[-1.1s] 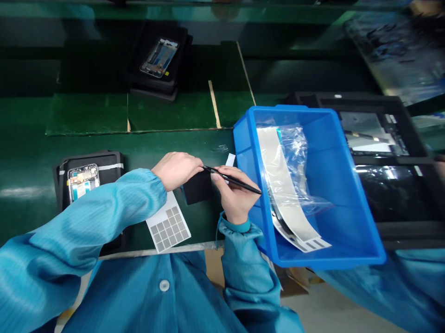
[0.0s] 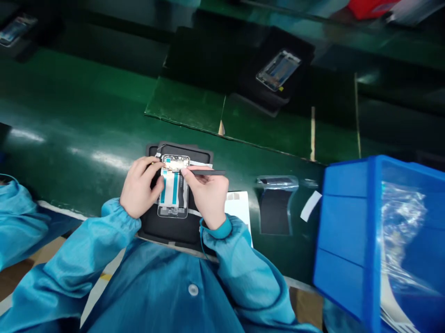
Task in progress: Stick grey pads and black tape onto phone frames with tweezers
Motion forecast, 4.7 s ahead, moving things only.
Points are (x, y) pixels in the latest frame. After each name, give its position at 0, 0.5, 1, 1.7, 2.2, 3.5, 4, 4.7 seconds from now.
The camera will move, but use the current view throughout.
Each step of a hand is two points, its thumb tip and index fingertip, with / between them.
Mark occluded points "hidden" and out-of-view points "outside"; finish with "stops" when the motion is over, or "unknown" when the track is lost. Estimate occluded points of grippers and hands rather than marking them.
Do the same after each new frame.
black tweezers: (203, 172) (197, 168) (196, 167) (228, 211) (203, 197) (356, 229) (353, 228) (247, 188)
white-taped black tray with phone frame: (177, 196) (177, 196) (177, 196) (176, 193) (100, 158) (175, 169) stops
left hand: (160, 176)/(166, 165) (163, 178)/(168, 165) (164, 178)/(167, 165) (154, 177)/(153, 171) (72, 146)/(67, 138) (298, 197)/(289, 194) (295, 197)/(285, 194) (186, 223)/(180, 214)
right hand: (183, 168)/(185, 169) (178, 164)/(181, 165) (177, 165)/(180, 165) (208, 200)/(214, 196) (180, 193)/(187, 186) (324, 212)/(336, 210) (322, 210)/(331, 210) (222, 184)/(224, 182)

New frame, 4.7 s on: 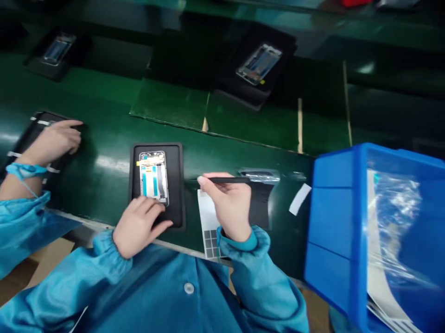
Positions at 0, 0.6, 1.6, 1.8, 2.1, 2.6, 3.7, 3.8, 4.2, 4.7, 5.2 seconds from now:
black tweezers: (224, 180) (178, 167) (177, 167) (177, 168) (177, 168) (260, 207) (247, 248) (247, 248) (256, 245) (243, 244) (263, 244)
left hand: (170, 218)/(165, 210) (150, 193)/(154, 189) (148, 181)/(152, 172) (148, 181)/(153, 171) (149, 181)/(156, 171) (163, 185)/(169, 172) (211, 223)/(217, 215) (211, 223)/(218, 215) (207, 216)/(214, 210) (203, 219)/(205, 212) (207, 216)/(208, 212)
right hand: (200, 177)/(203, 176) (161, 167)/(166, 167) (161, 167)/(165, 168) (161, 168)/(165, 168) (160, 168)/(165, 168) (238, 199)/(245, 196) (226, 240)/(226, 237) (226, 240)/(227, 238) (230, 238)/(234, 236) (223, 239)/(225, 235) (238, 240)/(245, 237)

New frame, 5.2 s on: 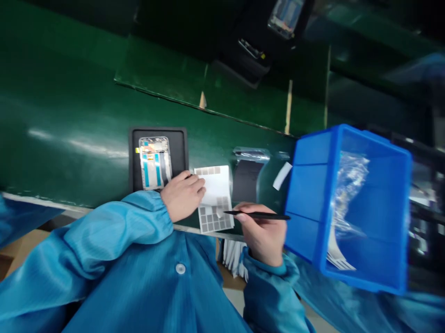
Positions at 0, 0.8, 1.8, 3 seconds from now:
black tweezers: (259, 215) (178, 152) (177, 153) (212, 180)
small grey square pad: (220, 212) (154, 156) (156, 156) hidden
left hand: (204, 194)/(205, 191) (144, 169)/(143, 153) (147, 171)/(153, 157) (135, 170)/(129, 163)
right hand: (235, 213)/(241, 210) (159, 153)/(163, 152) (158, 153)/(162, 154) (188, 176)/(191, 173)

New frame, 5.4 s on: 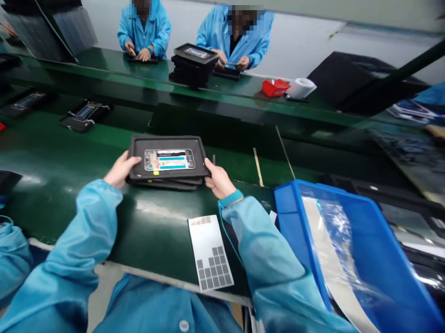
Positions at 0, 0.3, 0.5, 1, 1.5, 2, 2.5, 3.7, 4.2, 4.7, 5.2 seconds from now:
black tweezers: (214, 161) (190, 227) (165, 294) (250, 279) (237, 270) (238, 269) (261, 281) (190, 239) (173, 207) stops
black tray with phone frame: (169, 158) (139, 202) (149, 227) (156, 222) stops
black tray with phone frame: (169, 181) (170, 185) (179, 202) (187, 194) (187, 194) (187, 194) (187, 194) hidden hidden hidden hidden
small grey square pad: hidden hidden hidden (212, 263) (212, 263) (212, 263) (221, 272) (158, 237) (147, 210) stops
left hand: (143, 159)/(142, 153) (132, 168)/(136, 165) (147, 186)/(156, 180) (207, 242)/(210, 238) (206, 250)/(211, 240) (206, 249)/(211, 242) (214, 249)/(215, 245) (143, 223)/(148, 217) (140, 220)/(142, 208) stops

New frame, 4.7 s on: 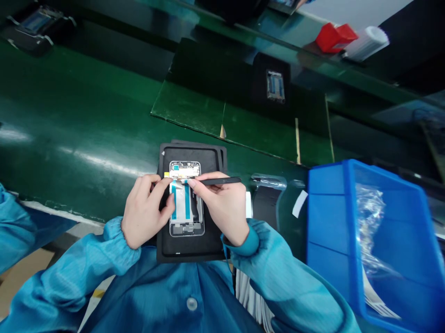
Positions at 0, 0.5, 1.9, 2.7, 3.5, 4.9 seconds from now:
black tweezers: (216, 181) (214, 182) (323, 244) (338, 219) (335, 219) (341, 219)
left hand: (169, 194)/(171, 180) (169, 194)/(172, 180) (199, 201)/(200, 191) (287, 193)/(280, 191) (287, 194)/(277, 194) (295, 193)/(291, 195)
right hand: (189, 179)/(195, 181) (188, 180)/(194, 182) (297, 231)/(299, 227) (317, 207)/(324, 205) (311, 205)/(318, 204) (316, 205)/(323, 205)

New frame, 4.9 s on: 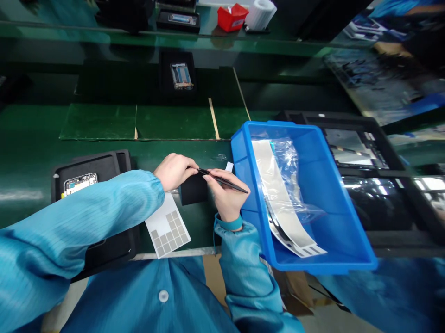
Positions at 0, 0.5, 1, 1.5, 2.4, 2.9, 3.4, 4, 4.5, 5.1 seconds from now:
black tweezers: (224, 180) (228, 180) (139, 172) (98, 178) (98, 179) (119, 184) (122, 207) (226, 191) (223, 176) (218, 176)
black tray with phone frame: (89, 197) (89, 197) (89, 197) (89, 197) (89, 197) (89, 210) (54, 197) (17, 184) stops
left hand: (196, 169)/(198, 172) (196, 168)/(198, 170) (62, 160)/(71, 148) (73, 201)/(75, 188) (74, 203)/(77, 189) (71, 205)/(68, 191) unknown
right hand: (205, 175)/(210, 172) (208, 171)/(213, 170) (113, 176)/(122, 174) (78, 183)/(86, 182) (79, 183)/(87, 183) (99, 184)/(106, 181) (100, 206)/(109, 201) (208, 184)/(215, 181) (208, 172)/(212, 169) (200, 172)/(204, 169)

